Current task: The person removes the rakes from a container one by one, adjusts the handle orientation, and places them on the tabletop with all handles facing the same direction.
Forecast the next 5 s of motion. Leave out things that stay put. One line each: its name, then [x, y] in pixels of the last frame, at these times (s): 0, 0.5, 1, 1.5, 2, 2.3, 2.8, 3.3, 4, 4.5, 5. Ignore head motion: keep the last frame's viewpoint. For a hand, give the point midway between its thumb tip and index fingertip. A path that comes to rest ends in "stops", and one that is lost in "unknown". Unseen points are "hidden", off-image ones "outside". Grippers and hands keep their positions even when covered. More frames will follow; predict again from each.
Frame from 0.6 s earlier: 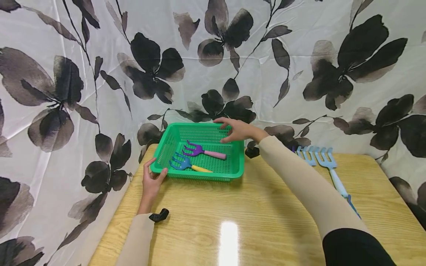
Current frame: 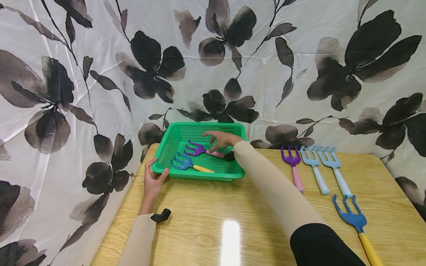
purple rake with pink handle: [206, 151] [205, 152] [206, 152] [206, 144] [218, 135] [234, 136] [278, 144] [319, 173] [336, 216] [336, 226] [334, 228]
right hand: [210, 144] [214, 153] [215, 154] [215, 146] [227, 138] [244, 139] [287, 149] [327, 180] [343, 223] [340, 233] [338, 235]

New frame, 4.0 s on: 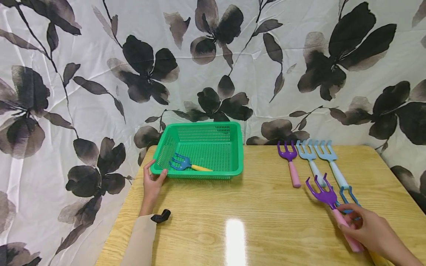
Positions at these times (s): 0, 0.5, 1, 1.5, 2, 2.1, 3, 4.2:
purple rake with pink handle: [335, 211] [336, 221] stops
right hand: [342, 219] [340, 229] [339, 232] [339, 233] [341, 233] [341, 231] [266, 146] [198, 161]

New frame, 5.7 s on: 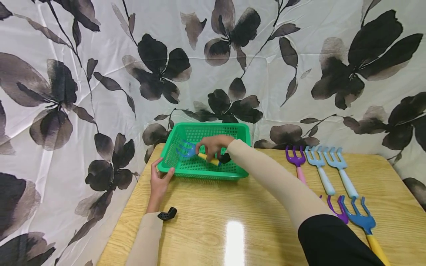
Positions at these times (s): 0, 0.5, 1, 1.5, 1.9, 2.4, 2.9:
blue rake with yellow handle: [198, 154] [212, 141] [242, 144] [273, 155] [297, 172] [314, 203] [314, 222]
right hand: [207, 158] [220, 147] [250, 152] [280, 164] [305, 181] [318, 211] [318, 229]

